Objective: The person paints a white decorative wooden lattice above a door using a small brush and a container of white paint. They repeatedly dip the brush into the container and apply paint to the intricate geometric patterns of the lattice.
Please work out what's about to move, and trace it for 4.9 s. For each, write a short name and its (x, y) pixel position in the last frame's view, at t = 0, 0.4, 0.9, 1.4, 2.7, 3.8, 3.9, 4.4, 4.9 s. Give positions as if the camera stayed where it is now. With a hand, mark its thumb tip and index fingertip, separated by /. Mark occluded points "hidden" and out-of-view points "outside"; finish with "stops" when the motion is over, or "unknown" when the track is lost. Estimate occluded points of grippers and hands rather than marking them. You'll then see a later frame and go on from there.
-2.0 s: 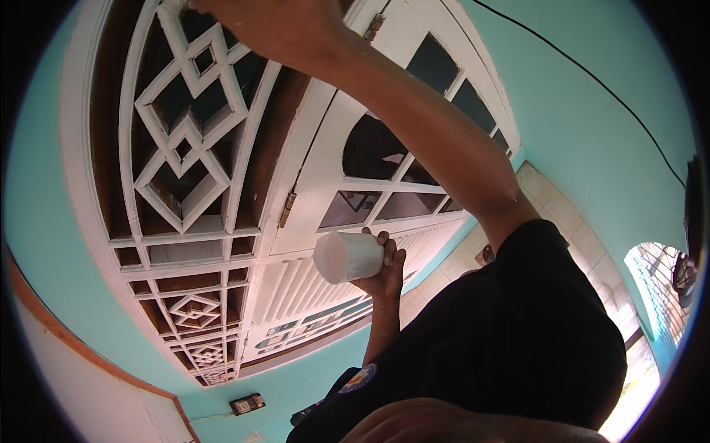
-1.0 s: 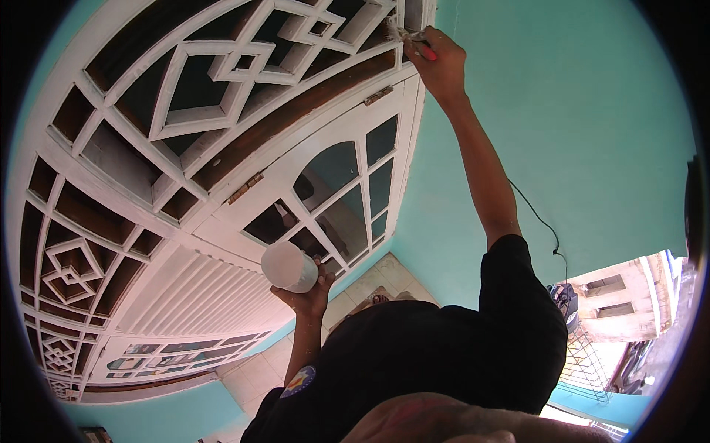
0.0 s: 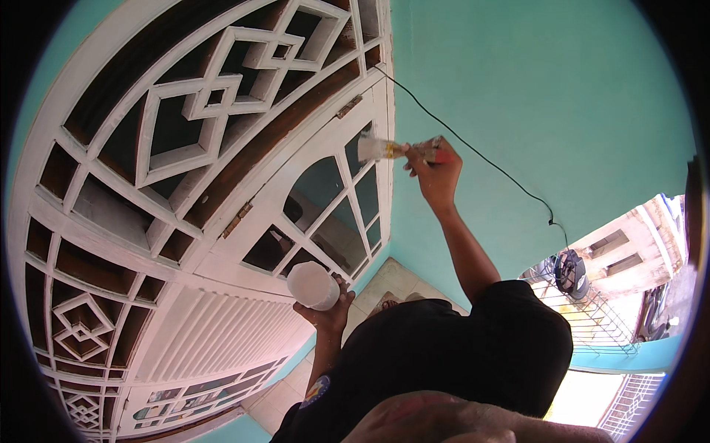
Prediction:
white plastic paint container: (313, 286) (320, 279) (335, 274) (328, 288) (346, 253) (343, 255) (336, 264) (321, 283) (320, 288)
red-handled paintbrush: (401, 151) (381, 233) (337, 276) (320, 284) (427, 226) (419, 111) (388, 68) (356, 51) (363, 47)
left hand: (291, 301)/(323, 273) (305, 284)/(331, 266) (310, 288)/(332, 265) (328, 300)/(332, 279) (343, 244)/(371, 245) (325, 254)/(359, 240) (320, 263)/(351, 246) (303, 287)/(333, 264) (294, 296)/(329, 267)
right hand: (407, 146)/(418, 153) (389, 231)/(394, 228) (340, 282)/(338, 273) (322, 296)/(319, 280) (430, 226)/(435, 226) (419, 113)/(433, 117) (385, 74)/(398, 70) (353, 55)/(359, 48) (361, 49)/(372, 47)

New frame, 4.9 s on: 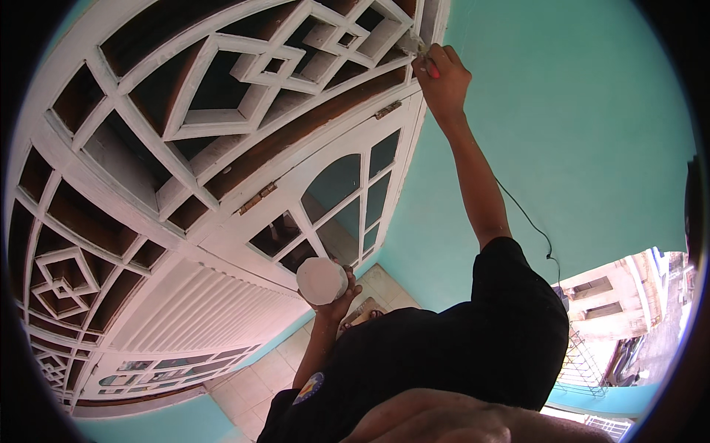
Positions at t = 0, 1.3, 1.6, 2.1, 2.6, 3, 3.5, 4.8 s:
red-handled paintbrush: (423, 58) (423, 63) (426, 56) (425, 3) outside outside (429, 1) (424, 6)
right hand: (419, 59)/(431, 60) (417, 64)/(429, 67) (420, 54)/(433, 57) (425, 7)/(437, 7) outside (434, 2)/outside (454, 14)/(431, 9) (446, 19)/(427, 14)

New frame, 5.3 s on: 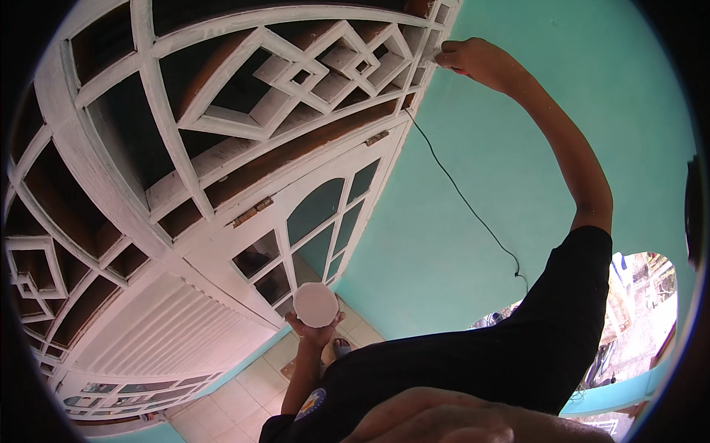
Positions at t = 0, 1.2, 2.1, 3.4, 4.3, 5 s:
red-handled paintbrush: (439, 56) (452, 19) (425, 12) (430, 11) (456, 12) (454, 5)
right hand: (459, 66)/(443, 60) (448, 9)/(446, 3) (431, 8)/(438, 1) (443, 17)/(443, 14) (448, 9)/outside (447, 4)/(445, 0)

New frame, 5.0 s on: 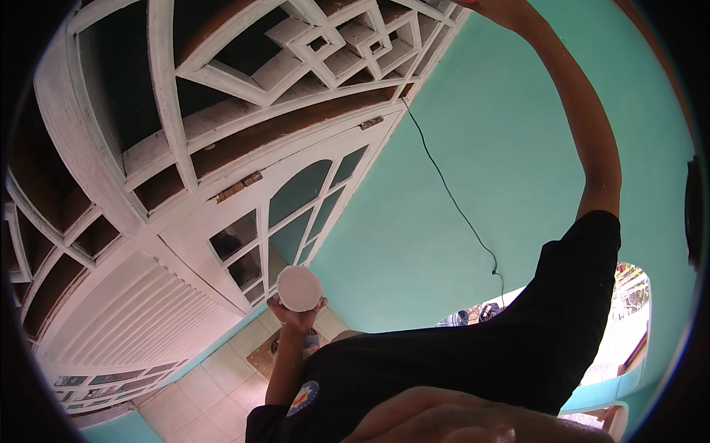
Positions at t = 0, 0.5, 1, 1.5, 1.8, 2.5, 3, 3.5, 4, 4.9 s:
white plastic paint container: (300, 288) (297, 287) (287, 290) (295, 292) (297, 289) (294, 291) (304, 286) (279, 294) (286, 290) (311, 284)
red-handled paintbrush: (466, 3) (447, 2) (456, 39) (436, 45) (431, 31) (447, 56) (428, 119) (408, 179) (368, 240) (421, 244)
left hand: (267, 293)/(299, 273) (266, 291)/(297, 272) (261, 294)/(290, 275) (267, 296)/(296, 275) (269, 291)/(297, 272) (270, 296)/(300, 279) (279, 291)/(315, 275) (256, 301)/(292, 281) (272, 293)/(306, 277) (287, 292)/(326, 275)
right hand: (460, 1)/outside (460, 11)/(449, 7) (465, 46)/(459, 37) (448, 52)/(428, 41) (443, 46)/(426, 35) (456, 63)/(447, 55) (470, 34)/(484, 38) (418, 183)/(414, 182) (384, 235)/(379, 240) (420, 247)/(424, 237)

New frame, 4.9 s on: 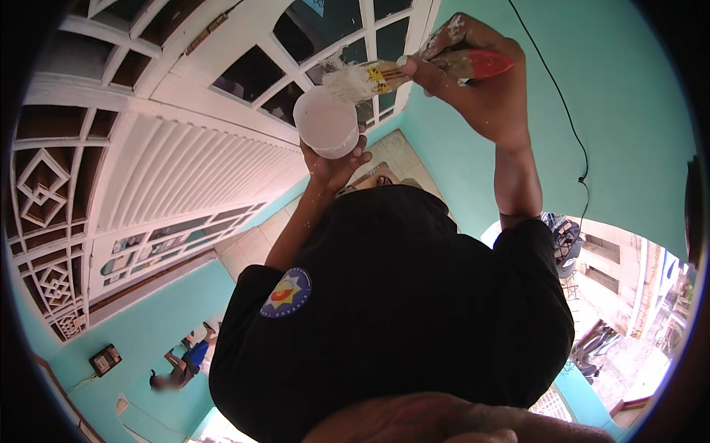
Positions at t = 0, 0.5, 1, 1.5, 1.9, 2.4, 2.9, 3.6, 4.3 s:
white plastic paint container: (327, 122) (343, 130) (318, 124) (307, 126) (284, 127) (314, 103) (346, 94) (332, 95) (280, 127)
red-handled paintbrush: (413, 71) (326, 125) (303, 109) (311, 107) (339, 85) (388, 95) (434, 98) hidden hidden
left hand: (297, 130)/(350, 114) (306, 132)/(348, 119) (286, 138)/(317, 120) (280, 135)/(313, 120) (267, 132)/(304, 117) (289, 99)/(341, 97) (327, 89)/(374, 94) (308, 97)/(360, 88) (264, 140)/(304, 111)
right hand: (406, 74)/(425, 62) (320, 135)/(327, 115) (297, 117)/(302, 100) (305, 98)/(326, 92) (332, 84)/(356, 87) (382, 95)/(403, 99) (435, 99)/(448, 107) unknown

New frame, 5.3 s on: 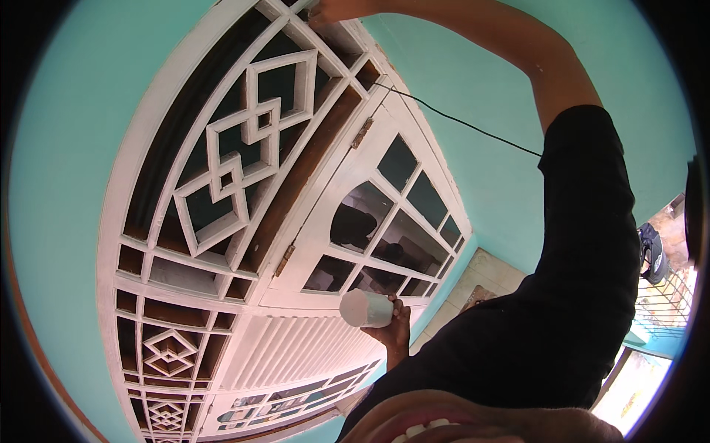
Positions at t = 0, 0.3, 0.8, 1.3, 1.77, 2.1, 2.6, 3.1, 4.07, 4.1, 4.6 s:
red-handled paintbrush: (309, 14) (316, 26) (337, 48) (343, 48) (341, 44) (327, 27) (312, 33) (310, 15) (304, 13) (301, 13) hidden
right hand: (329, 25)/(331, 24) (333, 28)/(334, 26) (343, 45)/(342, 45) (344, 43)/(343, 41) (351, 41)/(344, 45) (334, 29)/(331, 25) (324, 42)/(322, 39) (324, 14)/(326, 12) (321, 16)/(326, 10) (319, 16)/(325, 10) (352, 19)/(354, 15)

